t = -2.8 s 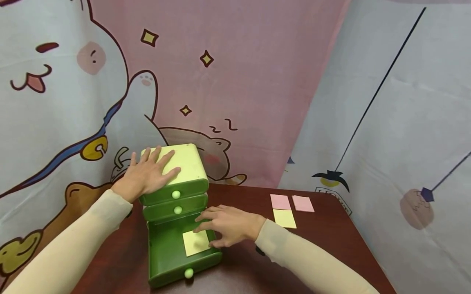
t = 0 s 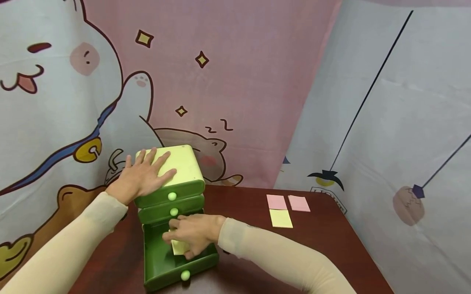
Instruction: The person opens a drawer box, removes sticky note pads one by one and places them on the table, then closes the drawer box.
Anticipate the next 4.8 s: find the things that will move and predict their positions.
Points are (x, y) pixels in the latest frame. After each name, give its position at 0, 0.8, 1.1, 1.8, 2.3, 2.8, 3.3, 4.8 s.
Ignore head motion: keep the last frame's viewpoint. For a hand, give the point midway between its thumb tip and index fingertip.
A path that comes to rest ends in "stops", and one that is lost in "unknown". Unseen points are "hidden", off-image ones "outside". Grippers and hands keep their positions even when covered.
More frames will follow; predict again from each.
yellow sticky note pad: (180, 245) (182, 237) (189, 234) (213, 234) (229, 231) (240, 226) (251, 221) (281, 210)
right hand: (182, 253) (181, 240) (189, 236) (214, 236) (228, 232) (240, 227) (252, 221) (284, 213)

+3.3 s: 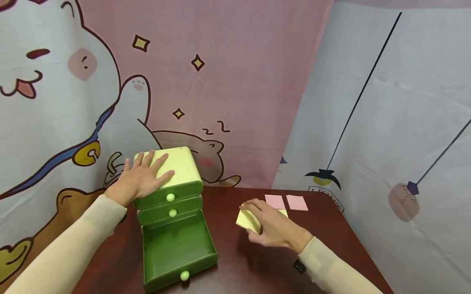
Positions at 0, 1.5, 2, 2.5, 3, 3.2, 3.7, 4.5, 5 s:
yellow sticky note pad: (249, 220) (279, 208) (289, 209) (295, 210) (299, 211) (299, 212) (300, 214) stops
right hand: (249, 221) (282, 212) (292, 212) (299, 212) (303, 215) (303, 216) (304, 217) stops

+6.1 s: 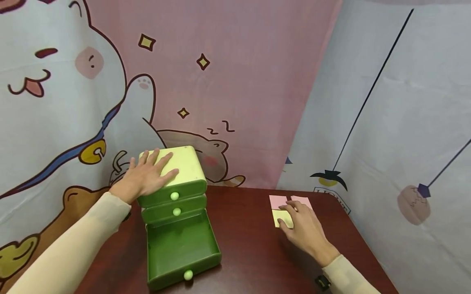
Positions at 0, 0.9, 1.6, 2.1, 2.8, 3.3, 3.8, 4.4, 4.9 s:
green drawer with round knob: (182, 252) (182, 252) (182, 252) (182, 252) (182, 252) (181, 253) (181, 250) (180, 243) (178, 233)
right hand: (285, 214) (241, 229) (216, 245) (202, 259) (194, 276) (193, 281) (190, 274) (191, 261) (187, 250)

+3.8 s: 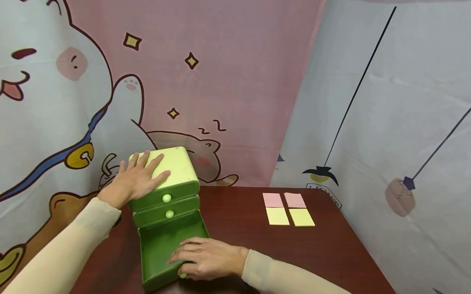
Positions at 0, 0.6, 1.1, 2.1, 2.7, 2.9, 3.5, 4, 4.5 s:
green drawer with round knob: (176, 252) (174, 245) (172, 235) (169, 228) (168, 226) stops
right hand: (185, 276) (186, 263) (181, 252) (178, 240) (176, 231) stops

